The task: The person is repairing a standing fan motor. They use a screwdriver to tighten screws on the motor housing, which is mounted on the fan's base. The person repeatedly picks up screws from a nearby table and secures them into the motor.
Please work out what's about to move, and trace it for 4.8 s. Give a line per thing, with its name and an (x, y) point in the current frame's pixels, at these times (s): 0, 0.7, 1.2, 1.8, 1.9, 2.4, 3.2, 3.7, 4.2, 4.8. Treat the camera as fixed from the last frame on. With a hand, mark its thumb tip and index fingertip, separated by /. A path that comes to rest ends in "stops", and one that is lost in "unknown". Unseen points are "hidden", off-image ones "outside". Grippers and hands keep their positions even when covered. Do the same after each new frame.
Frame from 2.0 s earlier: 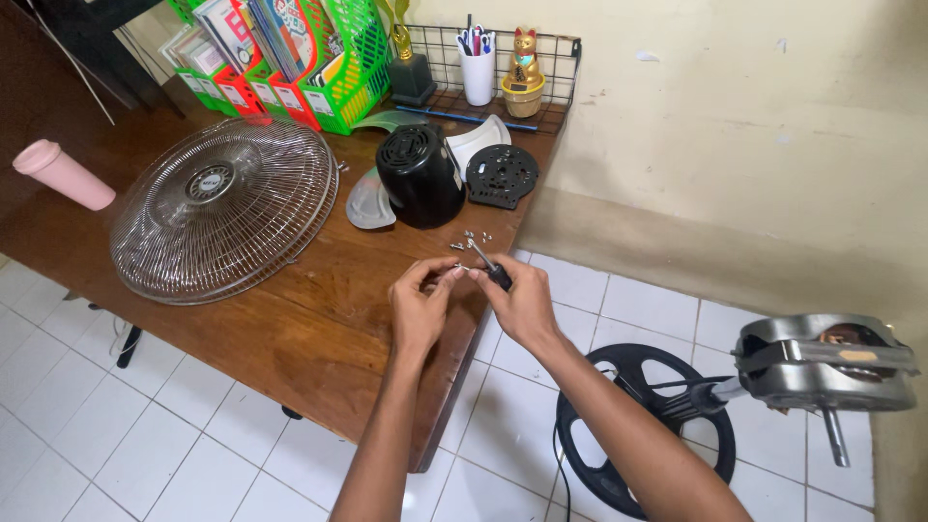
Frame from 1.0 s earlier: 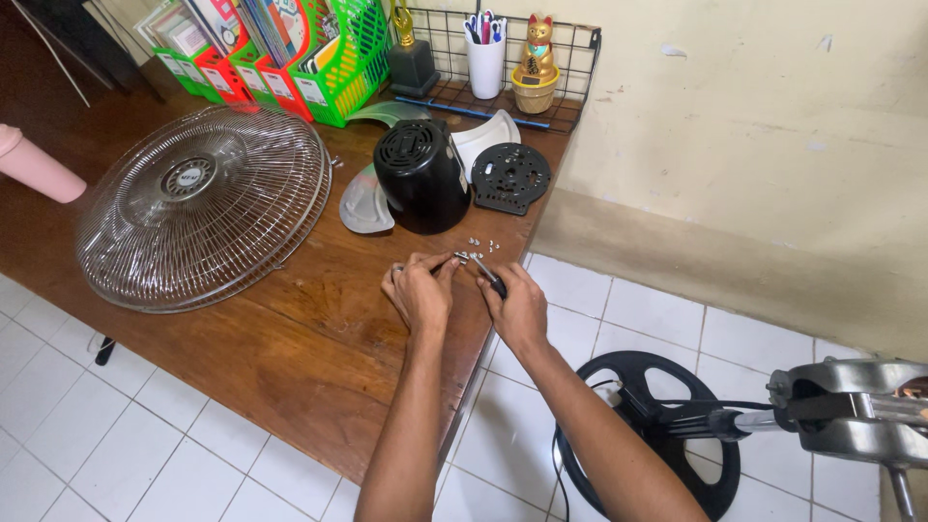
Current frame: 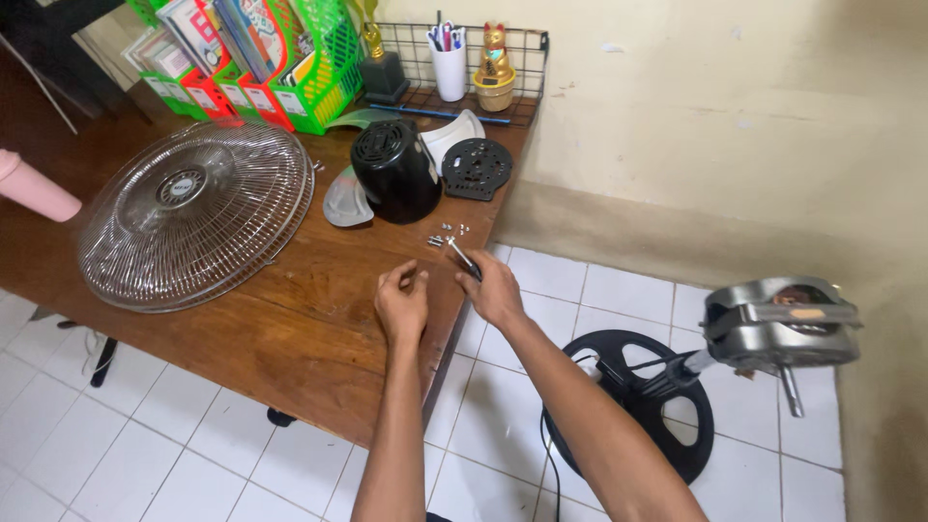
black-handled screwdriver: (465, 261) (820, 400) (877, 362) (887, 324) (893, 325) (899, 321) (878, 486) (861, 451) (847, 436) (825, 441)
silver fan motor: (780, 323) (780, 323) (770, 335) (767, 336) (773, 337) (785, 341) (791, 350) stops
left hand: (422, 275)/(412, 264) (695, 341)/(677, 290) (778, 391)/(762, 294) (717, 367)/(742, 325) (721, 367)/(741, 328) (873, 368)/(834, 251) (864, 355)/(839, 305) (855, 356)/(828, 301) (851, 359)/(834, 302) (839, 366)/(825, 305)
right hand: (457, 274)/(463, 253) (783, 396)/(765, 369) (845, 361)/(839, 330) (848, 329)/(820, 315) (852, 330)/(822, 315) (858, 332)/(824, 320) (853, 494)/(859, 486) (856, 455)/(836, 434) (837, 436)/(818, 426) (822, 416)/(809, 456)

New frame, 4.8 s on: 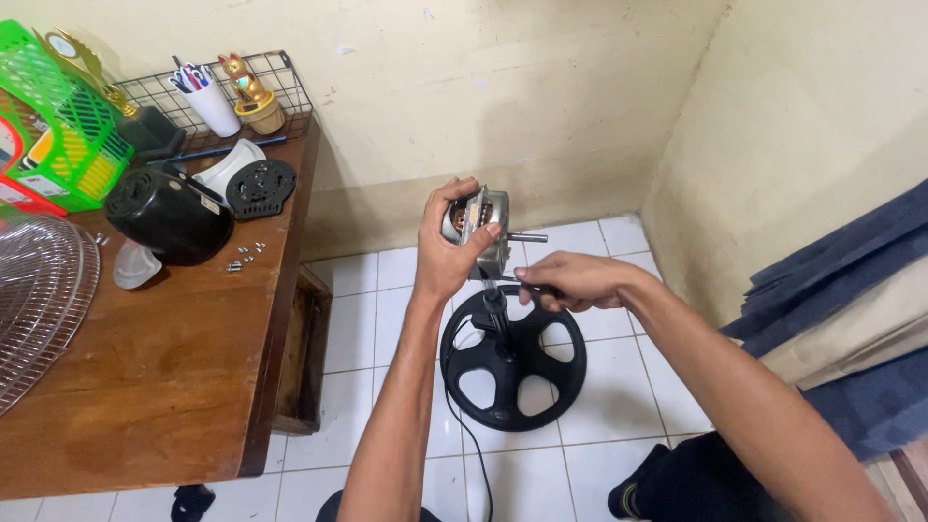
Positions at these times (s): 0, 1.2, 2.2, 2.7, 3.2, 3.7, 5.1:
black-handled screwdriver: (531, 289) (545, 274) (546, 267) stops
left hand: (493, 228)/(473, 188) (495, 222)/(475, 188) (493, 214)/(468, 178) (420, 265)/(430, 255) (467, 268)/(474, 267) stops
right hand: (519, 271)/(529, 305) (533, 282)/(532, 274) (542, 276)/(546, 263) (545, 248)/(550, 255) (547, 251)/(560, 264) (544, 277)/(551, 261) (541, 263)/(549, 262)

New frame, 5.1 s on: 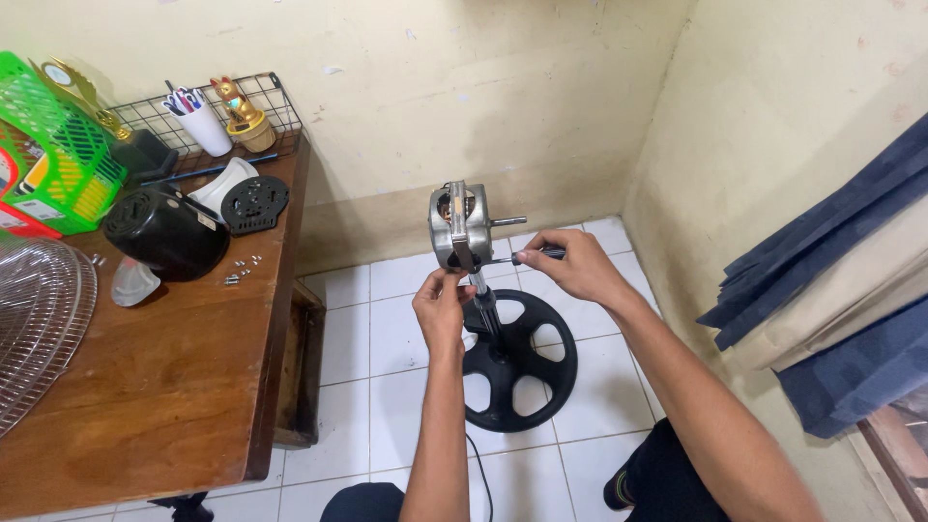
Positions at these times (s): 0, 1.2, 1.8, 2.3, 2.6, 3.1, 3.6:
right hand: (521, 258)/(529, 258) (521, 240)/(532, 257) (521, 262)/(523, 252) (518, 259)/(521, 256) (519, 268)/(521, 255) (517, 258)/(522, 260) (527, 243)/(536, 278)

